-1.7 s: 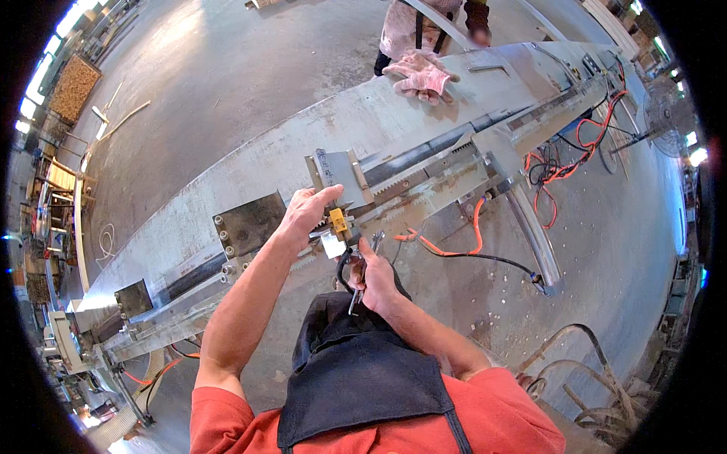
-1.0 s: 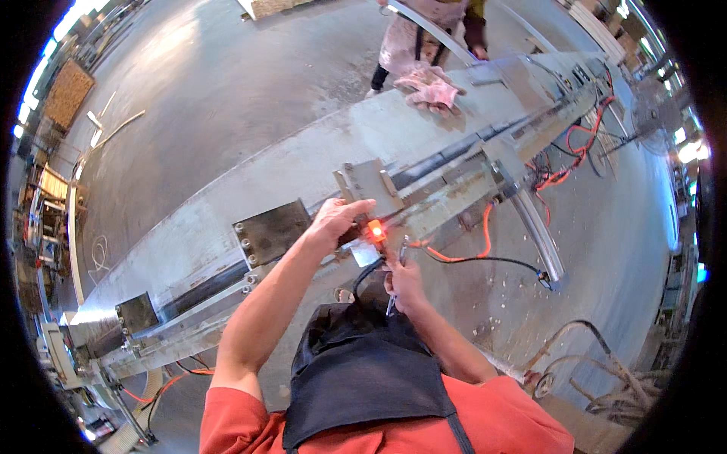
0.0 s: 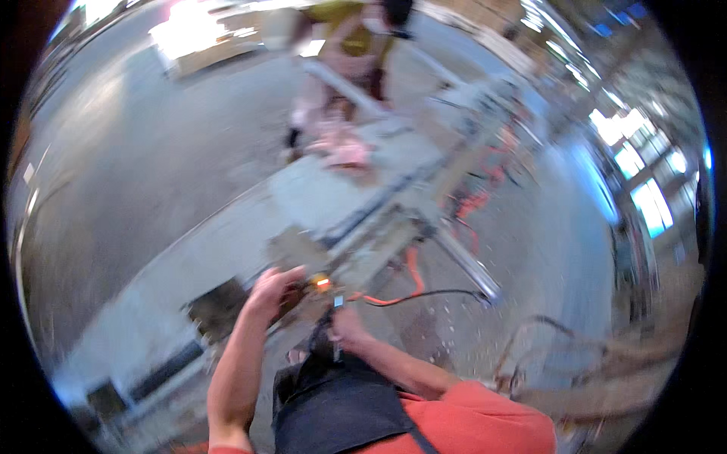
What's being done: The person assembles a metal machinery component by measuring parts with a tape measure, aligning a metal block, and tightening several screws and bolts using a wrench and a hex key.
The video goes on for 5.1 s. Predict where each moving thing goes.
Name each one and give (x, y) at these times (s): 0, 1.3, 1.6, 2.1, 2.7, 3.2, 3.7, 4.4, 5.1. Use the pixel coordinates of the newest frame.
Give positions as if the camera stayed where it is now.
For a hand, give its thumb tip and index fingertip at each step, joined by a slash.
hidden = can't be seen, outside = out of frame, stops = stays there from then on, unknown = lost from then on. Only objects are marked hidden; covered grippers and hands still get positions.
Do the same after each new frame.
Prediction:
metal stop block with yellow sensor: (314, 279) (305, 289) (303, 285) (297, 282) (294, 297) (294, 293) (300, 296) (291, 294) (291, 290)
open-end wrench: (338, 323) (335, 324) (335, 326) (324, 210) (328, 224) stops
long hex key: hidden (334, 355) (336, 355) (333, 291) (332, 218) stops
left hand: (302, 269)/(300, 275) (301, 272)/(302, 278) (309, 309)/(302, 304) (308, 321)/(295, 308) (306, 330)/(290, 314) (305, 320)/(294, 311) (308, 322)/(304, 314) (308, 321)/(293, 307) (306, 324)/(295, 310)
right hand: (329, 315)/(325, 316) (324, 313)/(320, 311) (326, 315)/(322, 319) (327, 216)/(332, 217) (331, 319)/(321, 319) (320, 321)/(313, 317) (323, 323)/(319, 309) (311, 321)/(306, 302) (315, 324)/(315, 313)

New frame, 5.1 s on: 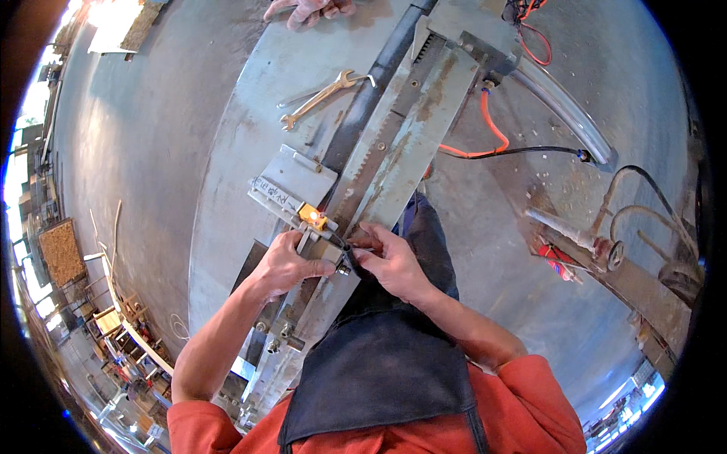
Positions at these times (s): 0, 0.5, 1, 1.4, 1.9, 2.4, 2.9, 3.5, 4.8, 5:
metal stop block with yellow sensor: (310, 221) (321, 211) (329, 212) (326, 214) (323, 217) (327, 216) (318, 219) (318, 214) (309, 214) (309, 217)
long hex key: (323, 90) (323, 90) (323, 90) (323, 90) (323, 90) (331, 86) (351, 78) (476, 176) (399, 283) (402, 280)
right hand: (356, 252)/(357, 228) (364, 253)/(366, 231) (366, 256)/(370, 228) (367, 251)/(364, 229) (363, 252)/(361, 233) (372, 74)/(371, 66) (386, 57)/(377, 51) (534, 196)/(535, 174) (437, 310)/(452, 296) (438, 304)/(446, 293)

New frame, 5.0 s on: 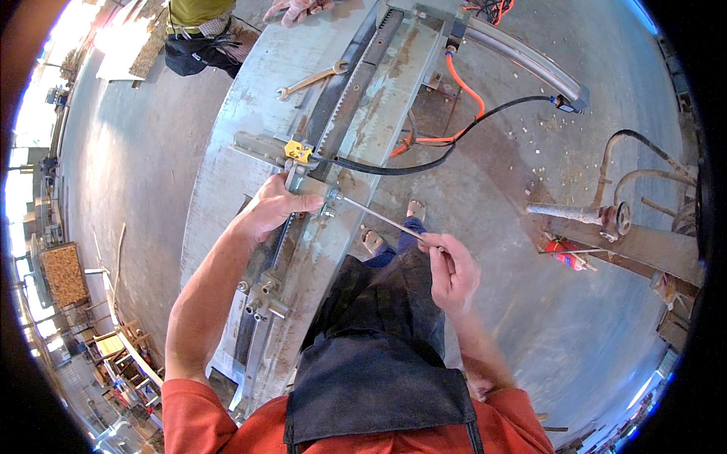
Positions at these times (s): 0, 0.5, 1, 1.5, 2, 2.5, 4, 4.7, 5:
metal stop block with yellow sensor: (296, 161) (298, 161) (297, 161) (301, 161) (301, 161) (302, 160) (304, 161) (310, 158) (316, 157)
long hex key: (392, 224) (393, 217) (392, 216) (410, 226) (384, 233) (389, 237) (375, 231) (401, 200) (384, 206)
left hand: (325, 200)/(316, 184) (324, 200)/(312, 187) (324, 202)/(314, 182) (325, 202)/(320, 186) (328, 205)/(322, 187) (328, 204)/(323, 185) (329, 202)/(321, 186) (329, 203)/(327, 190) (331, 197)/(322, 199)
right hand: (435, 250)/(440, 230) (441, 227)/(434, 218) (444, 216)/(434, 206) (449, 232)/(444, 225) (426, 248)/(428, 238) (429, 234)/(415, 235) (400, 247)/(399, 249) (385, 219)/(387, 221) (367, 213)/(368, 213)

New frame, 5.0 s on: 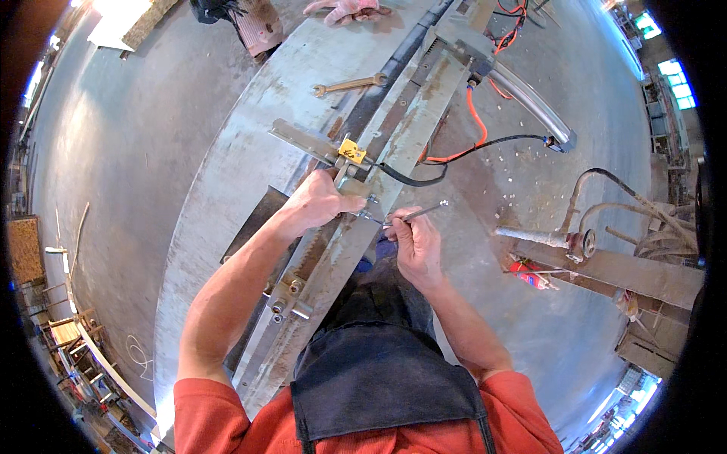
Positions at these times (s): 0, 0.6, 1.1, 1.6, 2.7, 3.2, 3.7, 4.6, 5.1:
long hex key: (413, 215) (409, 209) (414, 201) (409, 195) (428, 190) (418, 224) (405, 217) (394, 214) (402, 194)
right hand: (399, 219)/(396, 219) (393, 217)/(393, 216) (398, 197)/(403, 188) (440, 113)/(452, 102) (425, 184)/(421, 193) (405, 217)/(410, 217) (395, 219)/(402, 215) (386, 215)/(387, 208) (414, 163)/(428, 135)

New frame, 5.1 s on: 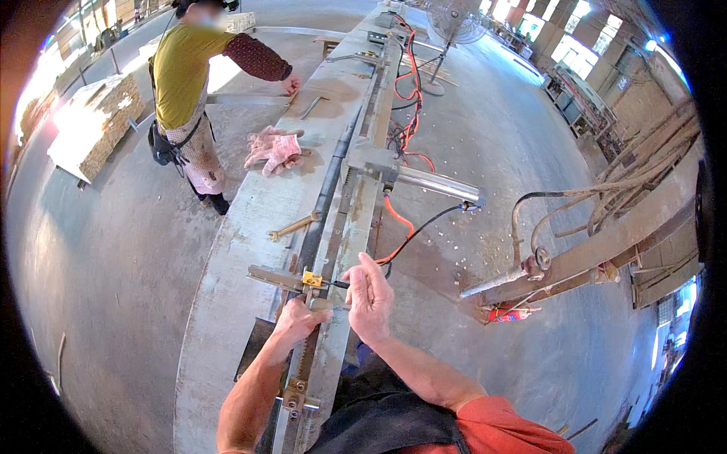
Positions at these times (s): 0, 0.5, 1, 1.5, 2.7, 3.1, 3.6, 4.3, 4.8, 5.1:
long hex key: (354, 297) (363, 288) (362, 288) (358, 290) (372, 289) (371, 306) (374, 316) (373, 318) (375, 310) (368, 299)
right hand: (355, 275)/(359, 253) (363, 225)/(367, 216) (363, 227)/(368, 222) (359, 233)/(366, 227) (363, 295)/(367, 308) (356, 311)/(361, 315) (359, 317)/(363, 320) (358, 319)/(362, 321) (363, 310)/(363, 316) (358, 301)/(360, 313)

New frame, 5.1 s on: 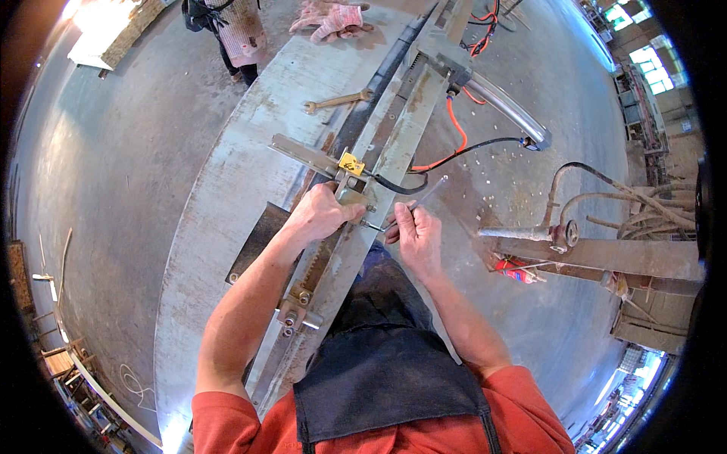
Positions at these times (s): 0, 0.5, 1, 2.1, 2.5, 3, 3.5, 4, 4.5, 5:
metal stop block with yellow sensor: (345, 174) (344, 173) (343, 175) (343, 175) (342, 180) (344, 183) (343, 175) (342, 191) stops
open-end wrench: (338, 101) (338, 101) (338, 101) (338, 101) (338, 101) (331, 108) (352, 110) (379, 199) (377, 194) (368, 208)
long hex key: (411, 207) (410, 200) (398, 212) (408, 186) (350, 83) (342, 73) (342, 73) (342, 73) (342, 73) hidden
left hand: (361, 210)/(343, 203) (357, 211)/(341, 203) (357, 214)/(342, 206) (360, 212)/(344, 204) (361, 216)/(342, 204) (355, 227)/(337, 210) (355, 211)/(327, 191) (360, 218)/(374, 204) (363, 214)/(370, 210) (361, 211)/(363, 217)
right hand: (399, 206)/(395, 220) (403, 187)/(402, 185) (422, 127)/(425, 118) (402, 178)/(400, 199) (362, 93)/(372, 95) (349, 101)/(340, 97) (378, 105)/(377, 103) (401, 181)/(400, 171) (392, 174)/(393, 159) (381, 177)/(374, 172)

